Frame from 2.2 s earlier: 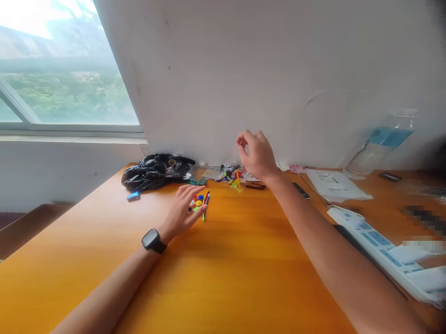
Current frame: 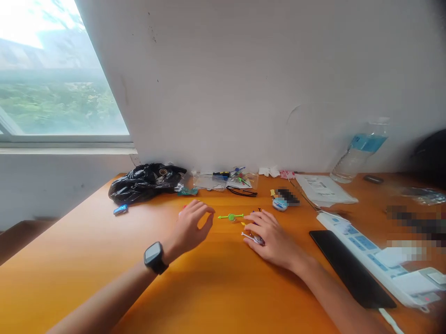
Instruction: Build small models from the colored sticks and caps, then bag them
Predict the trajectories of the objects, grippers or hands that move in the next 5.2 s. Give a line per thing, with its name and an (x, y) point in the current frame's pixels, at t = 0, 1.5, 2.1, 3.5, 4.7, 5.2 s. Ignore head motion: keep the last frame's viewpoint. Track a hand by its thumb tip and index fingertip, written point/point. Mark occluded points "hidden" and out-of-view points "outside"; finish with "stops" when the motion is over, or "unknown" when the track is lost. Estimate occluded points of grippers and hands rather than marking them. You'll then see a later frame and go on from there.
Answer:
green stick: (231, 216) (212, 191) (218, 203) stops
green cap: (231, 218) (212, 200) (208, 211) hidden (203, 202) (203, 202)
yellow stick: hidden hidden (256, 230) (223, 204) (213, 215) (213, 215)
yellow cap: hidden hidden (254, 231) (212, 204) (204, 211) (204, 211)
white stick: (251, 238) (246, 226) (246, 226) (246, 226) (250, 239) (211, 182)
white cap: (258, 240) (249, 229) (249, 229) (249, 229) (246, 234) (228, 215)
left hand: (212, 214)/(215, 215) (218, 205)/(216, 205) (212, 213)/(209, 213) (211, 208)/(211, 207) (208, 206)/(210, 205) (221, 206)/(220, 197)
right hand: (245, 236)/(243, 234) (211, 204)/(214, 200) (231, 209)/(234, 208) (214, 202)/(215, 203) (254, 243)/(251, 235) (212, 196)/(215, 195)

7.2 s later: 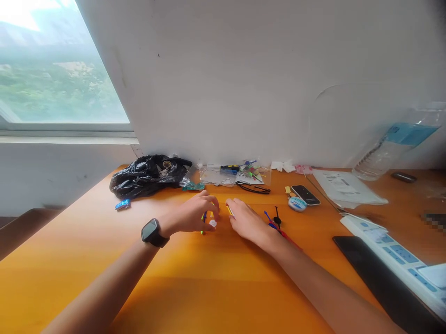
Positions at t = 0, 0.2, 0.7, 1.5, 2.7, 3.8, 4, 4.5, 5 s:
blue stick: (270, 221) (273, 223) (277, 226) (260, 210) (235, 198) (246, 211) stops
blue cap: (272, 225) (272, 225) (273, 225) (260, 211) (231, 196) (219, 209) (219, 206) stops
red stick: (289, 238) (289, 238) (289, 238) (289, 238) (289, 238) (289, 238) (271, 216) (274, 212) (275, 213)
left hand: (214, 227)/(216, 225) (214, 223)/(218, 222) (214, 221)/(217, 217) (231, 216)/(234, 207) (228, 200)/(231, 192) (220, 210)/(222, 212) stops
right hand: (231, 216)/(226, 211) (239, 209)/(235, 205) (276, 231)/(281, 227) (262, 214)/(267, 213) (229, 199)/(229, 200) (253, 200)/(253, 198) (276, 215)/(278, 209) (290, 222)/(285, 216) (287, 220)/(283, 214)

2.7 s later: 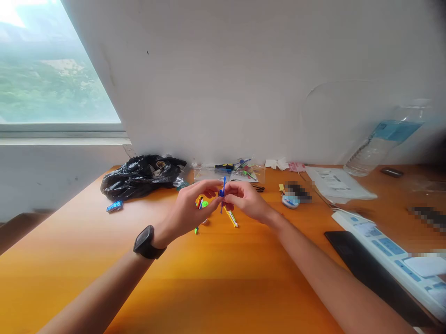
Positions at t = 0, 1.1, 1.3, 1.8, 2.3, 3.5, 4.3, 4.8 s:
blue stick: (223, 195) (236, 208) stops
blue cap: (221, 193) (213, 207) (213, 204) stops
red stick: (264, 219) (264, 219) (265, 212) (268, 208) (268, 210) (221, 191) (237, 207) (235, 210)
red cap: (264, 217) (264, 217) (268, 214) (271, 211) (271, 212) (220, 192) (216, 213) (213, 214)
left hand: (220, 198)/(223, 189) (214, 209)/(216, 211) (215, 206)/(217, 209) (213, 209)/(216, 208) (214, 207)/(217, 208) (220, 197)/(223, 191) (219, 215)/(221, 217) (216, 213)/(217, 216)
right hand: (222, 197)/(222, 197) (248, 198)/(247, 196) (270, 212)/(272, 206) (284, 218)/(279, 213) (280, 217)/(277, 211) (220, 190)/(223, 191) (232, 204)/(238, 206) (229, 207)/(229, 208)

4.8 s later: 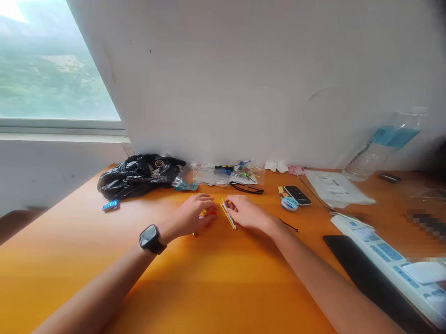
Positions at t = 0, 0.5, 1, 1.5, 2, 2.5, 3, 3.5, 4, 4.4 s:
red stick: (233, 216) (229, 227) stops
black stick: (288, 225) (281, 224) (243, 189) (221, 191) (224, 204) (235, 209) (231, 221) (217, 222) (220, 220) (222, 219)
black cap: hidden (278, 225) (242, 189) (220, 191) (221, 204) (223, 228) (209, 223) stops
left hand: (215, 215)/(216, 218) (213, 208)/(217, 202) (217, 197)/(221, 185) (220, 197)/(222, 190) (221, 207)/(223, 205) (223, 231)/(226, 233) (215, 228)/(217, 221) (214, 215)/(217, 210) (211, 217)/(215, 216) (212, 215)/(216, 211)
right hand: (228, 210)/(228, 211) (287, 231)/(283, 221) (243, 198)/(239, 190) (224, 191)/(218, 187) (221, 203)/(221, 200) (234, 211)/(232, 206) (225, 212)/(224, 208) (214, 217)/(213, 214) (224, 209)/(221, 208) (254, 163)/(264, 160)

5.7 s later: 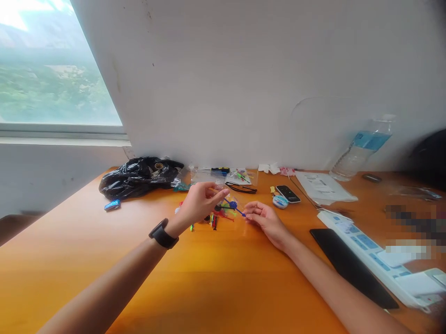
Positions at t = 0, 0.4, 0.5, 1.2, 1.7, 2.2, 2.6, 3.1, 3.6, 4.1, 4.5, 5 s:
green stick: (226, 208) (241, 227) (241, 227) (240, 227) (258, 217) (262, 199) (238, 178) (234, 191) (242, 190) (238, 194) (241, 201) (238, 204)
green cap: hidden (244, 226) (244, 226) (243, 224) (261, 217) (249, 199) (238, 181) (232, 194) (236, 195) (233, 200) (232, 204) (230, 208)
red stick: (224, 216) (253, 201) (253, 201) (253, 201) (253, 201) (253, 201) hidden hidden hidden hidden hidden hidden
black stick with cap: hidden (243, 216) (243, 216) (241, 208) (252, 208) stops
blue stick with cap: (233, 205) (258, 239) (258, 239) (273, 244) (284, 247) (272, 234) stops
small clear plastic bag: (231, 201) (244, 182) (220, 172) (211, 180) (204, 175) stops
left hand: (232, 191)/(223, 199) (238, 163)/(235, 172) (219, 150)/(221, 153) (213, 189)/(214, 183) (200, 176)/(200, 172) (225, 190)/(228, 188) (244, 194)/(242, 183) (233, 200)/(233, 194) (239, 200)/(237, 196) (235, 207)/(233, 206) (233, 206)/(238, 203) (226, 211)/(231, 209)
right hand: (246, 213)/(248, 209) (260, 199)/(250, 204) (258, 201)/(251, 202) (242, 227)/(237, 223) (258, 217)/(256, 218) (266, 200)/(268, 204) (236, 164)/(235, 180) (233, 196)/(227, 192) (235, 197)/(235, 193) (235, 206)/(237, 200) (230, 204)/(235, 201) (235, 211)/(236, 207)

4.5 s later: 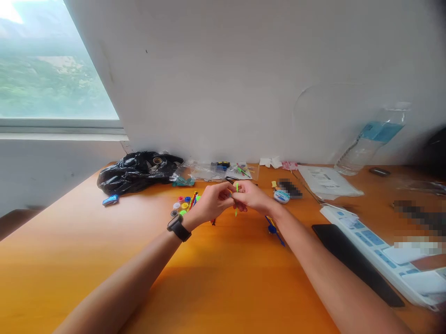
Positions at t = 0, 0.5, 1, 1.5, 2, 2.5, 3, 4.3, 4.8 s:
red stick: hidden hidden (256, 197) (255, 180) (232, 190) (236, 198) (235, 203) stops
red cap: hidden hidden (256, 198) (256, 182) (231, 189) (226, 200) (224, 208) stops
black stick with cap: (252, 203) (252, 203) (252, 203) (252, 203) (252, 203) (252, 202) (252, 201) (252, 178) (231, 180)
left hand: (232, 201)/(237, 199) (225, 206)/(230, 205) (224, 198)/(228, 190) (223, 189)/(226, 184) (230, 193)/(232, 192) (225, 206)/(229, 206) (224, 213)/(225, 213) (230, 186)/(235, 175) (232, 185)/(239, 177)
right hand: (229, 199)/(235, 196) (235, 207)/(236, 202) (257, 192)/(254, 190) (257, 182)/(255, 185) (228, 190)/(235, 187) (230, 202)/(232, 197) (255, 196)/(252, 195) (255, 174)/(256, 181) (233, 177)/(230, 182)

